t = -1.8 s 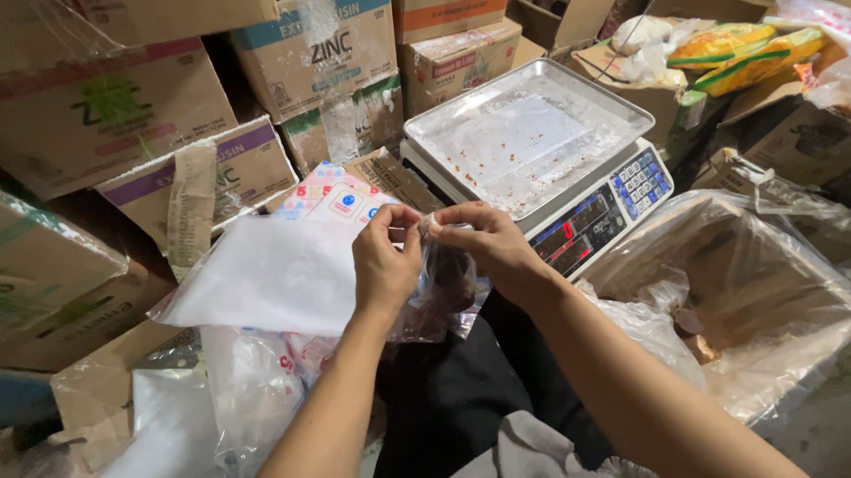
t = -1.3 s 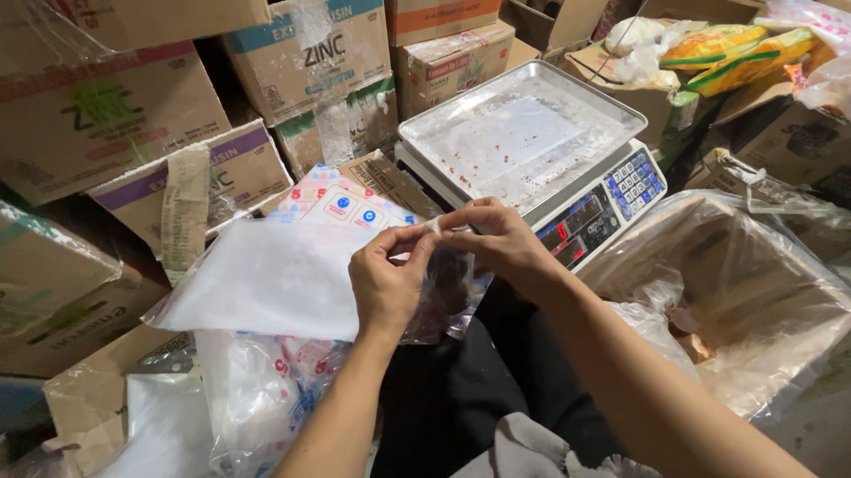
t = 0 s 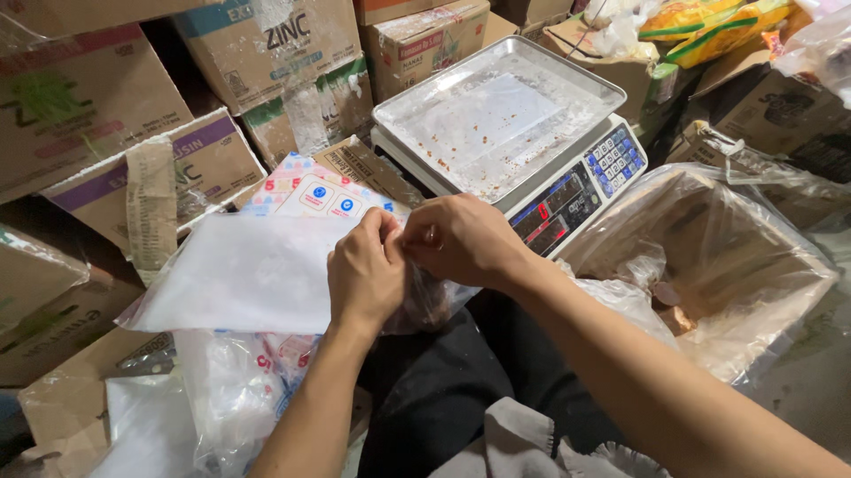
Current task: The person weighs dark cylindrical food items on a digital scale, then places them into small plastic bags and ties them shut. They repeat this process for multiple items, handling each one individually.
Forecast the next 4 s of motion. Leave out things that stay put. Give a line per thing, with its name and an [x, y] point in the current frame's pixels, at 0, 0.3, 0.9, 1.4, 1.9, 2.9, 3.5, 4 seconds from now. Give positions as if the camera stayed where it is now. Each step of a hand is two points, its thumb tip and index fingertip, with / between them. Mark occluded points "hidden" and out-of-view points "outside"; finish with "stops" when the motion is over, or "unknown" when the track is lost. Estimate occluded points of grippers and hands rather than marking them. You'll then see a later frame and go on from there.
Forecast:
small clear plastic bag of dark food pieces: [428, 292] [430, 297] [441, 295] [448, 295] [446, 288] [466, 282] [587, 248] [801, 319]
left hand: [397, 230]/[391, 231] [400, 232]/[397, 233] [418, 262]/[425, 229] [432, 248]/[441, 241] [424, 261]/[434, 253] [461, 246]/[464, 246] [553, 224]/[543, 209] [758, 289]/[767, 261]
right hand: [410, 252]/[414, 243] [408, 251]/[417, 245] [432, 245]/[436, 246] [437, 234]/[440, 240] [432, 248]/[444, 257] [436, 278]/[438, 252] [580, 250]/[592, 223] [782, 298]/[821, 292]

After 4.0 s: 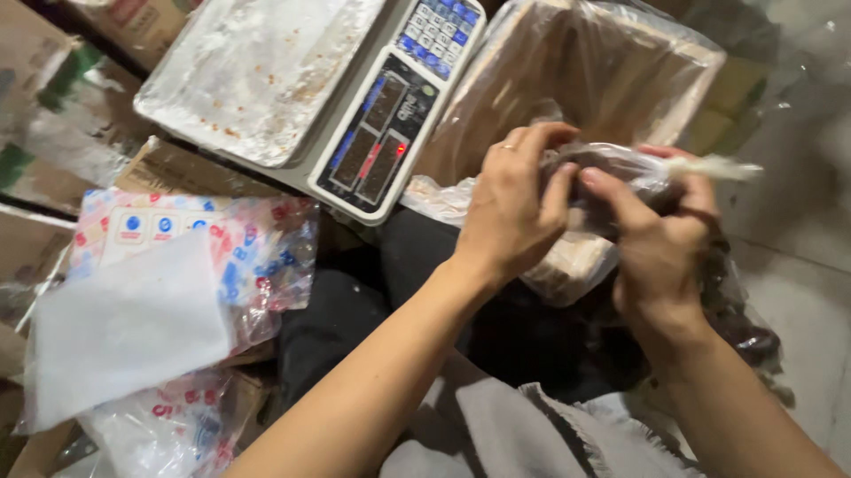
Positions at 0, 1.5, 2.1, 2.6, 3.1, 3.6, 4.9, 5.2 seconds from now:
short stack of dark brown cylindrical food pieces: hidden hidden hidden hidden hidden [541, 186] [506, 140] [367, 60]
left hand: [567, 171]/[567, 132] [696, 323]/[706, 290] [593, 211]/[585, 188] [517, 266]/[513, 242] [518, 239]/[512, 239] [516, 235]/[511, 238] [472, 223]/[478, 188] [358, 201]/[359, 169]
right hand: [592, 173]/[642, 142] [646, 306]/[675, 264] [689, 139]/[729, 105] [525, 175]/[533, 167] [474, 208]/[470, 194] [549, 184]/[533, 171] [512, 151]/[500, 132] [390, 46]/[383, 27]

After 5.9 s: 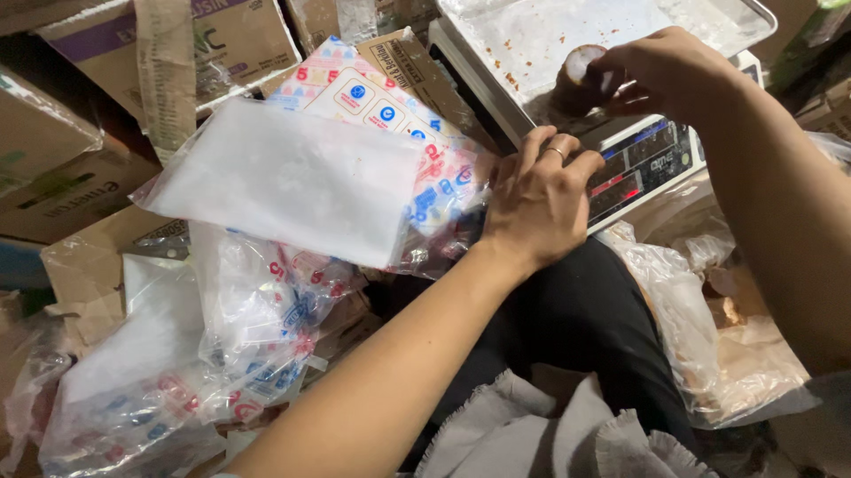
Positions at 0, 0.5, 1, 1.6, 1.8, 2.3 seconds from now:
left hand: [577, 191]/[595, 164] [640, 249]/[667, 227] [692, 288]/[704, 253] [699, 295]/[683, 268] [700, 292]/[676, 272] [694, 293]/[672, 275]
right hand: [604, 58]/[597, 65] [745, 102]/[747, 99] [680, 252]/[684, 245] [701, 235]/[697, 234] [665, 250]/[665, 246] [645, 258]/[647, 252]

